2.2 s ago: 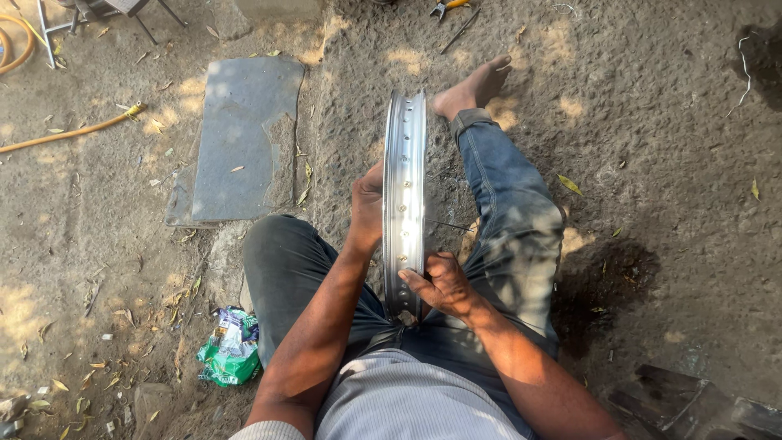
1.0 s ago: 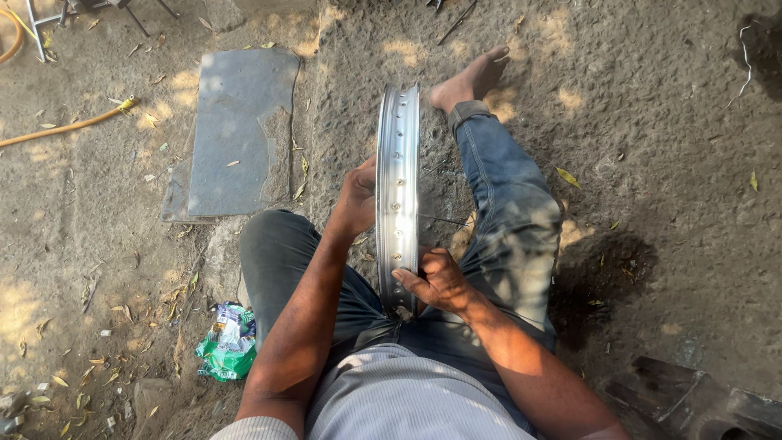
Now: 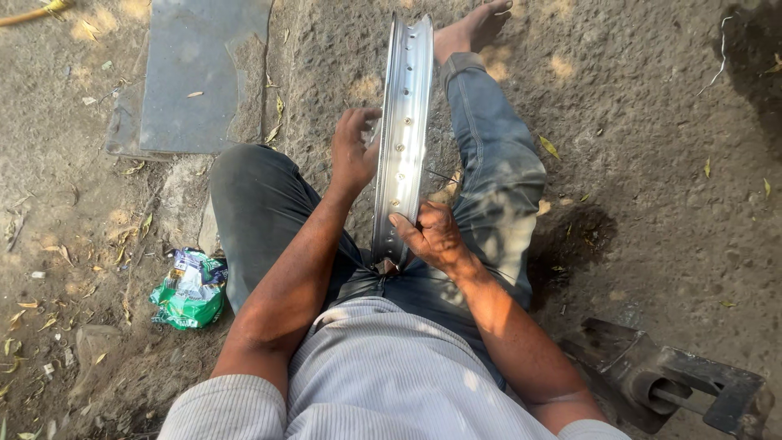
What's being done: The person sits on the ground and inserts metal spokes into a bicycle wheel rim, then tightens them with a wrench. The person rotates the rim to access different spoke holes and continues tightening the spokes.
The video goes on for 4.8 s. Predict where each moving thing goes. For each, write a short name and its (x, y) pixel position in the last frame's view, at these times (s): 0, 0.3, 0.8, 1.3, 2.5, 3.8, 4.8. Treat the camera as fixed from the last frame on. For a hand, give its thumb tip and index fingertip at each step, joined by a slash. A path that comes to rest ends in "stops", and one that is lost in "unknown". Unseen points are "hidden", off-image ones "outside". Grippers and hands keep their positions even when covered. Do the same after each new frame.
silver wheel rim with hub and spokes: (402, 144) (398, 137) (387, 145) (383, 142) (385, 150) (388, 145) (387, 137)
left hand: (385, 129)/(380, 113) (380, 118)/(384, 122) (389, 136)/(389, 114) (391, 128)/(360, 122) (391, 125)/(368, 129) (395, 125)/(375, 127) (392, 126)/(374, 126)
right hand: (391, 220)/(392, 219) (401, 218)/(403, 220) (395, 109)/(387, 112) (386, 101)/(387, 119) (379, 105)/(385, 123) (381, 105)/(385, 123) (379, 109)/(379, 116)

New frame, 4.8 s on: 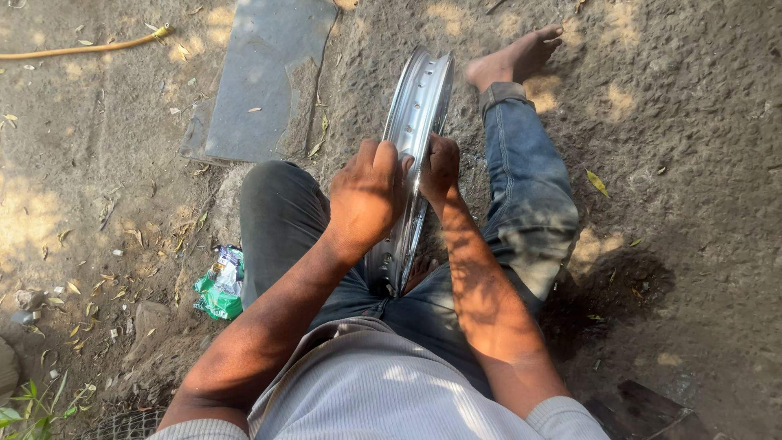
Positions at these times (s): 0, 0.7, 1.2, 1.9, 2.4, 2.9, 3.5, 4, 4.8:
silver wheel rim with hub and spokes: (411, 171) (392, 176) (395, 172) (428, 197) (448, 177) (449, 197) (443, 191) (441, 190) (452, 196)
small steel wrench: hidden hidden (417, 191) (591, 291) (555, 305) (531, 222) (464, 223) (465, 218) hidden
small metal spoke nipple: hidden hidden hidden (583, 251) (547, 286) hidden hidden hidden hidden
left hand: (409, 163)/(391, 162) (396, 158)/(382, 165) (390, 157)/(384, 167) (414, 192)/(413, 167) (409, 195)/(408, 178) (422, 196)/(425, 180) (421, 207)/(424, 187) (433, 176)/(439, 161) (449, 180)/(445, 183)
right hand: (409, 142)/(411, 149) (436, 143)/(434, 140) (396, 172)/(398, 161) (585, 255)/(585, 254) (556, 293)/(559, 289) (490, 207)/(495, 199) (457, 221)/(456, 208) (451, 212)/(454, 205) (467, 181)/(464, 189)

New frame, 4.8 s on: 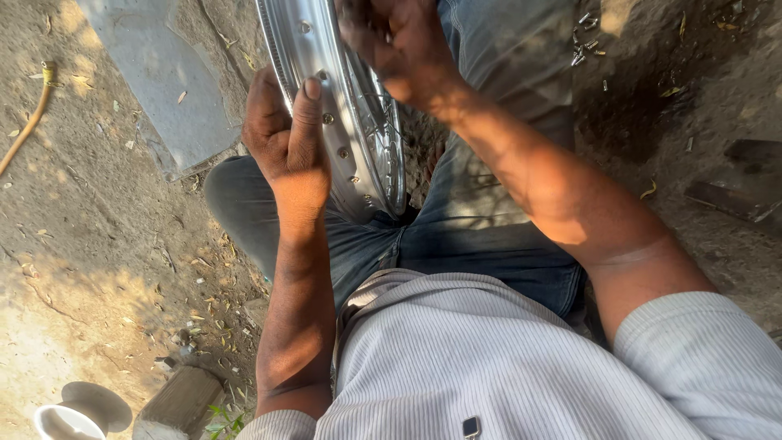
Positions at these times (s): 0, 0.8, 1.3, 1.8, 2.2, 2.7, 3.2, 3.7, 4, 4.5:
silver wheel rim with hub and spokes: (336, 92) (333, 97) (326, 81) (322, 79) (302, 42) (305, 65) (293, 70) (293, 75) (312, 83) (299, 95)
left hand: (311, 80)/(317, 80) (312, 82)/(332, 93) (311, 88)/(328, 105) (305, 80)/(325, 94) (282, 14)/(305, 35) outside/(285, 19) (233, 9)/(272, 38) (252, 27)/(293, 83) (226, 45)/(296, 37) (277, 77)/(292, 63)
right hand: (360, 39)/(370, 48) (390, 293)/(378, 301) outside outside (219, 293)/(200, 274) outside (299, 376)/(289, 369) (348, 198)/(350, 179) (353, 176)/(375, 176) (355, 190)/(389, 186)

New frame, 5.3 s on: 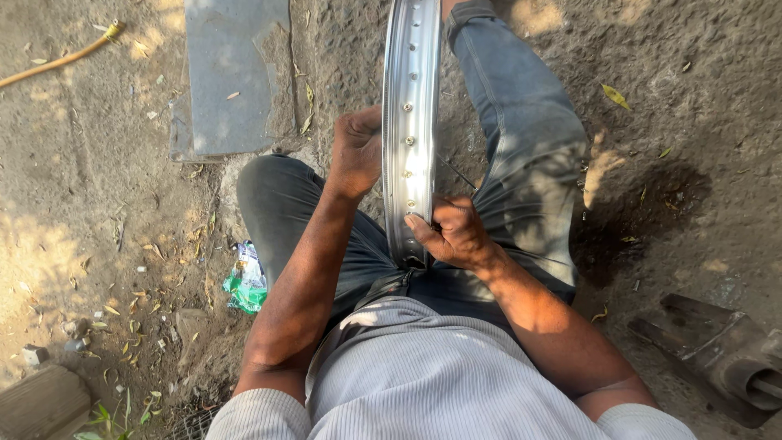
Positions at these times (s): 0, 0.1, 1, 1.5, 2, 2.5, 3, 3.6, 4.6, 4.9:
silver wheel rim with hub and spokes: (411, 132) (410, 134) (417, 143) (409, 143) (410, 168) (408, 164) (407, 161) stops
small steel wrench: hidden hidden (502, 162) (494, 172) (451, 127) (448, 134) (448, 137) (445, 109) (391, 179) (375, 200)
left hand: (408, 127)/(414, 121) (407, 126)/(414, 123) (415, 114)/(415, 131) (407, 119)/(413, 129) (401, 121)/(403, 147) (399, 118)/(406, 151) (402, 119)/(412, 144) (404, 117)/(417, 139) (383, 176)/(377, 189) (372, 195)/(381, 179)
right hand: (408, 222)/(422, 227) (410, 224)/(421, 227) (503, 174)/(493, 159) (486, 167)/(492, 168) (456, 119)/(445, 120) (454, 122)/(444, 124) (455, 133)/(433, 133) (439, 120)/(421, 117) (416, 148)/(402, 134) (420, 147)/(406, 134)

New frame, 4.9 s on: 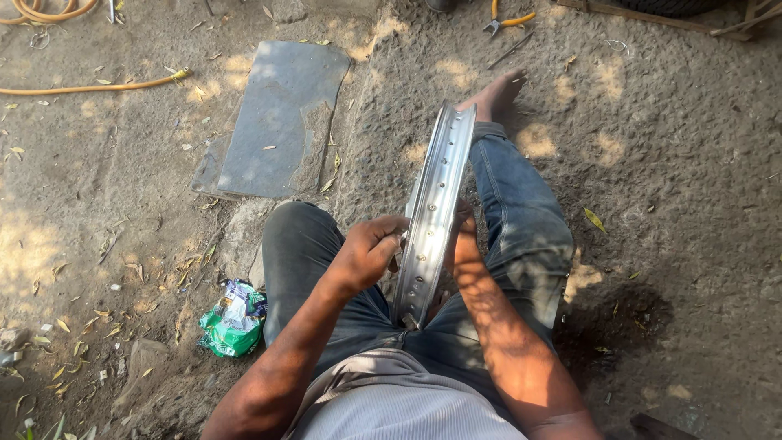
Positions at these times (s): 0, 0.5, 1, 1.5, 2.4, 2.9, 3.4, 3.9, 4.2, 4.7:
small steel wrench: (402, 240) (409, 177) (480, 186) (456, 216) (457, 212) (475, 218) (460, 221) (450, 239) (453, 229) (459, 213)
left hand: (402, 234)/(411, 224) (399, 185)/(405, 179) (424, 195)/(410, 167) (430, 190)/(419, 207) (430, 191)/(434, 209) (430, 191)/(437, 207) (429, 191)/(433, 209) (430, 192)/(430, 213) stops
right hand: (444, 209)/(435, 196) (458, 217)/(461, 194) (487, 183)/(480, 184) (444, 219)/(436, 215) (455, 209)/(453, 205) (455, 206)/(461, 203) (450, 219)/(457, 215) (451, 240)/(445, 236) (457, 236)/(451, 229) (455, 233)/(450, 230)

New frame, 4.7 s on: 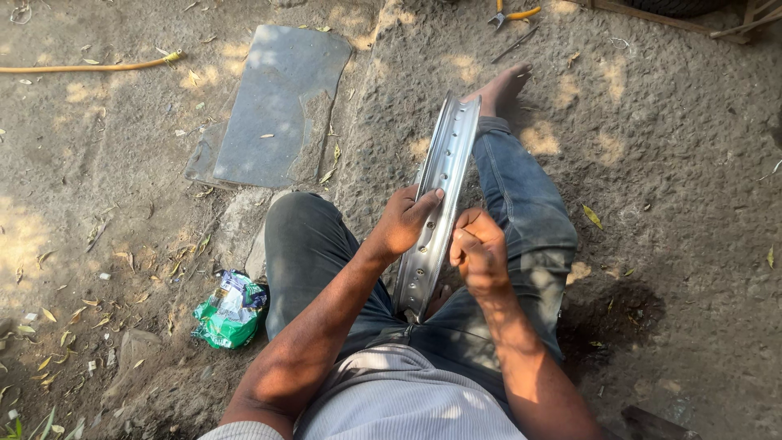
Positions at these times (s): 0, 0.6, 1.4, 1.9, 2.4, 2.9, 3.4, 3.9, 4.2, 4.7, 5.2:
silver wheel rim with hub and spokes: (436, 205) (440, 212) (436, 212) (439, 211) (433, 220) (441, 219) (447, 219) (444, 219) (447, 219) (450, 221) (456, 217)
small steel wrench: (465, 211) (473, 190) (401, 235) (387, 179) (465, 205) (493, 243) (482, 238) (479, 239) (479, 240) (478, 241) (483, 237)
left hand: (437, 192)/(439, 212) (435, 190)/(434, 170) (403, 229)/(410, 224) (382, 191)/(390, 192) (436, 218)/(436, 206) (436, 225)/(447, 219) (443, 224)/(448, 217) (444, 221)/(449, 217) (436, 221)/(449, 218) (446, 222)/(454, 220) (452, 212)/(455, 213)
right hand: (462, 231)/(457, 228) (466, 200)/(463, 192) (439, 200)/(429, 207) (454, 195)/(440, 192) (472, 196)/(459, 179) (516, 217)/(495, 222) (498, 212)/(482, 219) (493, 212)/(477, 220) (494, 212)/(478, 220) (490, 212)/(477, 221) (492, 211)/(478, 214)

